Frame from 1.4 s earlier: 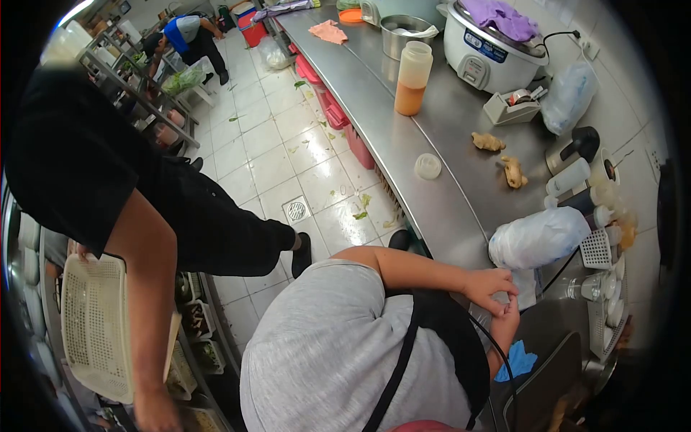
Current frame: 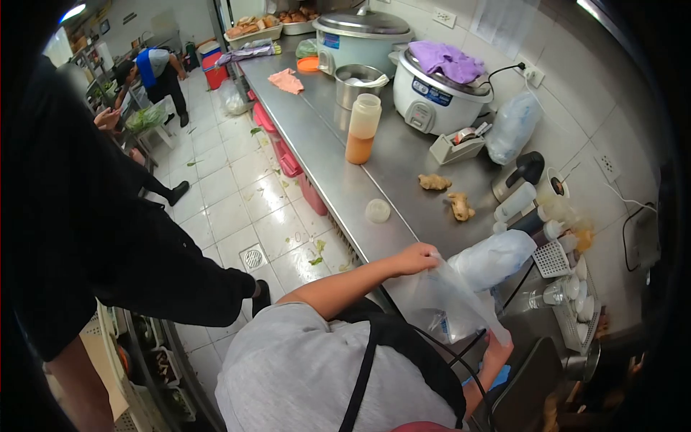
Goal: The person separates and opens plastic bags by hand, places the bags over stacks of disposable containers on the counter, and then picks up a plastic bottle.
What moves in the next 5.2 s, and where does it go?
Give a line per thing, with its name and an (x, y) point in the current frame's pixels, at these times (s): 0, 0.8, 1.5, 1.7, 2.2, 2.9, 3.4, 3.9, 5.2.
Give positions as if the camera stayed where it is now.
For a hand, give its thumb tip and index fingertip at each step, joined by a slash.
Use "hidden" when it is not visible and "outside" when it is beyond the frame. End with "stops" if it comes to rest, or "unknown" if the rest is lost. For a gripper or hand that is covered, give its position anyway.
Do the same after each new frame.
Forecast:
clear plastic bag: (448, 297) (457, 296) (462, 296) (459, 298) (466, 308) (482, 298) (496, 306) (517, 203) (494, 249)
left hand: (436, 264)/(435, 266) (456, 235)/(454, 224) (488, 262)/(490, 273) (495, 278)/(499, 281) (494, 287)/(491, 286) (491, 247)/(490, 258) (515, 234)/(522, 254) (499, 223)/(513, 231) (476, 240)/(473, 237)
right hand: (494, 331)/(493, 330) (490, 293)/(486, 297) (486, 290)/(479, 293) (483, 290)/(471, 295) (486, 294)/(472, 297) (520, 297)/(506, 286) (548, 265)/(539, 277) (521, 237)/(513, 237) (514, 275)/(527, 258)

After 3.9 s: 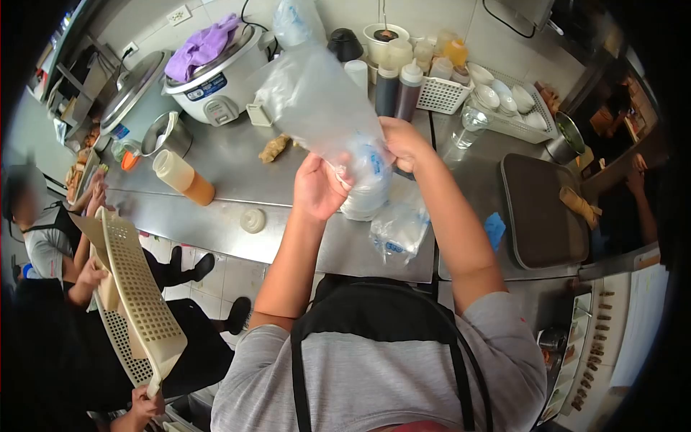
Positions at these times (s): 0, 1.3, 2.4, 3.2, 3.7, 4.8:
clear plastic bag: (318, 108) (346, 163) (372, 152) (371, 140) stops
wrapped stack of white disposable containers: (365, 181) (356, 180) (364, 166) (366, 154) stops
pack of plastic bags with blue print: (399, 224) (399, 224) (401, 222) (404, 206) (404, 205) (400, 228)
left hand: (318, 145)/(338, 136) (332, 166)/(331, 164) (372, 193)/(345, 157) (384, 243)/(389, 228) (394, 251)/(402, 231) (399, 204)/(395, 208)
right hand: (366, 124)/(361, 129) (385, 169)/(390, 135) (418, 215)/(424, 198) (404, 240)/(409, 230) (413, 240)/(416, 238) (410, 233)/(431, 189)

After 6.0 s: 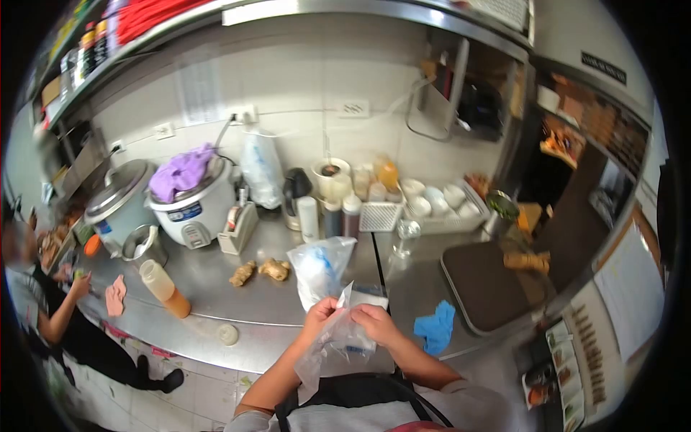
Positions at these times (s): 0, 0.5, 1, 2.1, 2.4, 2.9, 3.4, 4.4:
clear plastic bag: (333, 343) (341, 327) (332, 325) (299, 243) (320, 267) (315, 264) (329, 267) (327, 266)
left hand: (343, 311)/(344, 310) (348, 310)/(349, 308) (327, 292)/(343, 299) (301, 273)/(309, 273) (304, 280)/(307, 277) (309, 273)/(303, 269) (330, 271)/(314, 247) outside
right hand: (352, 315)/(347, 317) (349, 312)/(343, 310) (378, 284)/(371, 290) (324, 262)/(322, 263) (325, 266)/(324, 260) (314, 277)/(320, 240) (318, 285)/(321, 261) (392, 296)/(402, 279)

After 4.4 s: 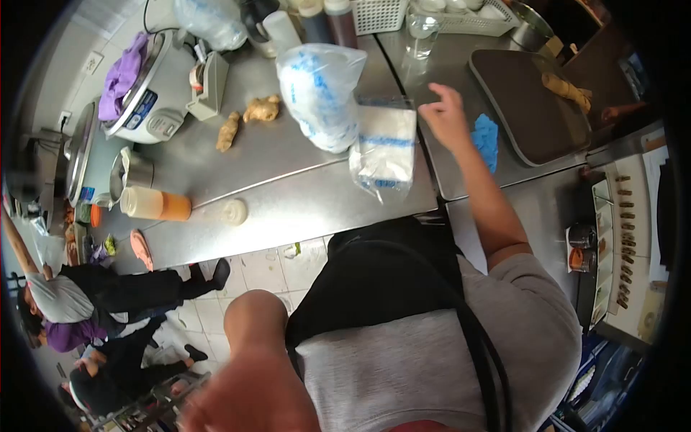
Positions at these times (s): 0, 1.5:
squeeze bottle with orange sauce: (155, 204) (214, 140)
left hand: outside (228, 139)/(202, 140)
right hand: (422, 109)/(432, 85) (425, 136)/(426, 135)

